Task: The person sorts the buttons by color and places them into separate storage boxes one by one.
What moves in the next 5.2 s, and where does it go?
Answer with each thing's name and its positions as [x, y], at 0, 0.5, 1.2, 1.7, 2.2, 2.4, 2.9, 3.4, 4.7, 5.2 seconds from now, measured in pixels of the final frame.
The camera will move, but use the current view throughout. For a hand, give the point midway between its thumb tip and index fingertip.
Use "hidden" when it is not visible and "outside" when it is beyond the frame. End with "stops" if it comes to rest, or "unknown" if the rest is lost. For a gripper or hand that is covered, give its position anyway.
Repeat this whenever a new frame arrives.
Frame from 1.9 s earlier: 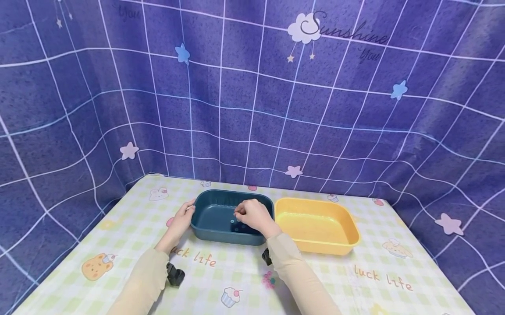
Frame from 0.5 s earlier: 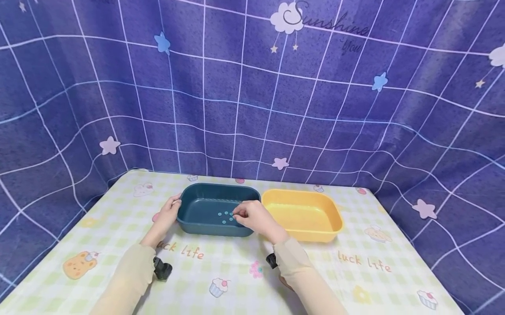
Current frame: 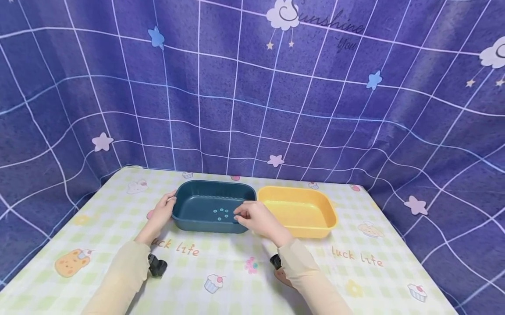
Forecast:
right hand: [229, 217] [234, 223] [242, 234] [246, 243] [248, 247] [249, 249] [251, 259] [253, 264] stops

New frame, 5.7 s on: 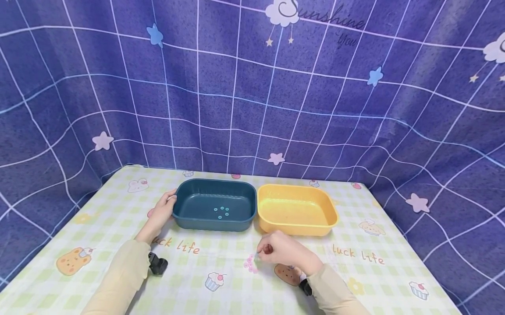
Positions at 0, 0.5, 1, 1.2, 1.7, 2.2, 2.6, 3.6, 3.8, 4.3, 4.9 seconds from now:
teal button: [257, 254] [256, 244] [250, 236] [247, 232] [241, 224] [233, 216] [228, 211] [217, 208] [216, 208] stops
right hand: [254, 255] [252, 246] [246, 238] [243, 233] [238, 225] [230, 217] [225, 212] [212, 208] [210, 208] stops

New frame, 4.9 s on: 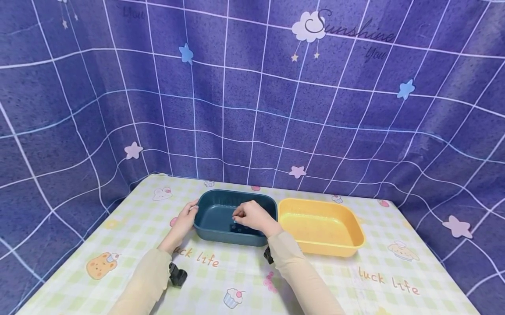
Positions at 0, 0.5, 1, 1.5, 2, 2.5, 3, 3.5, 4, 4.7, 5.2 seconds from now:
right hand: [228, 218] [229, 218] [232, 219] [239, 222] [248, 228] [254, 234] [258, 239] [261, 247] [262, 252] [264, 259] [264, 266]

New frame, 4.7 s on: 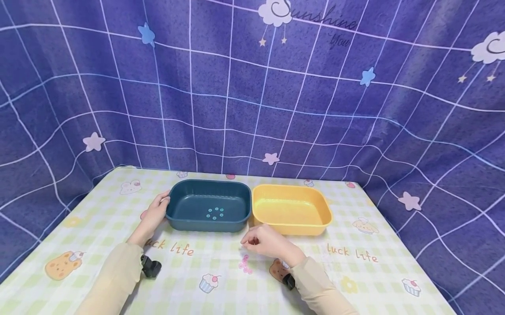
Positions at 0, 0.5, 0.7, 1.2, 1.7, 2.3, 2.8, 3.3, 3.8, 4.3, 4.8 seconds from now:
pink button: [246, 256] [246, 256] [246, 256] [246, 256] [246, 256] [245, 257] [245, 255] [244, 252] [243, 248] [245, 240] [248, 230]
right hand: [238, 245] [239, 252] [239, 255] [242, 257] [240, 257] [239, 257] [239, 255] [238, 253] [238, 249] [240, 241] [243, 231]

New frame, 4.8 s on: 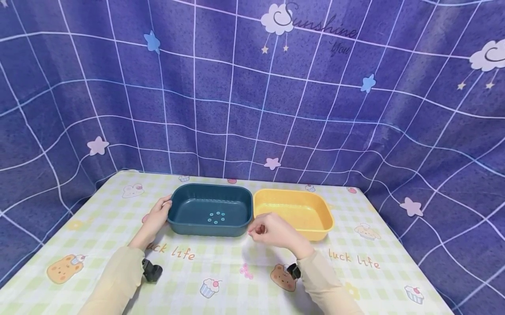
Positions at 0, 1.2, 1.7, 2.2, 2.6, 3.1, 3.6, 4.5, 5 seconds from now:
pink button: [249, 234] [263, 218] [269, 213] [276, 209] [281, 209] [285, 209] [289, 207] hidden hidden
right hand: [245, 235] [258, 219] [264, 214] [272, 210] [276, 210] [280, 210] [283, 208] [284, 207] [277, 209]

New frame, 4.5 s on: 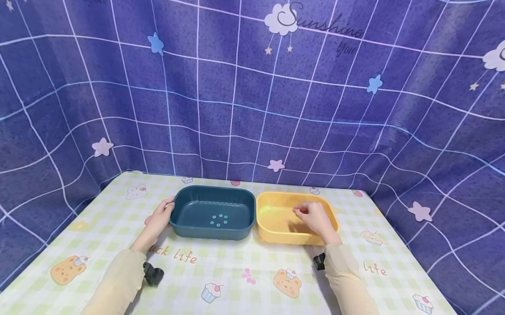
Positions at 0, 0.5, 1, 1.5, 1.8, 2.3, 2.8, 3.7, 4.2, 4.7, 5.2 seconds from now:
right hand: [288, 210] [280, 212] [270, 217] [260, 227] [256, 231] [249, 241] [243, 248] [246, 265] [248, 274] [249, 280] [249, 282]

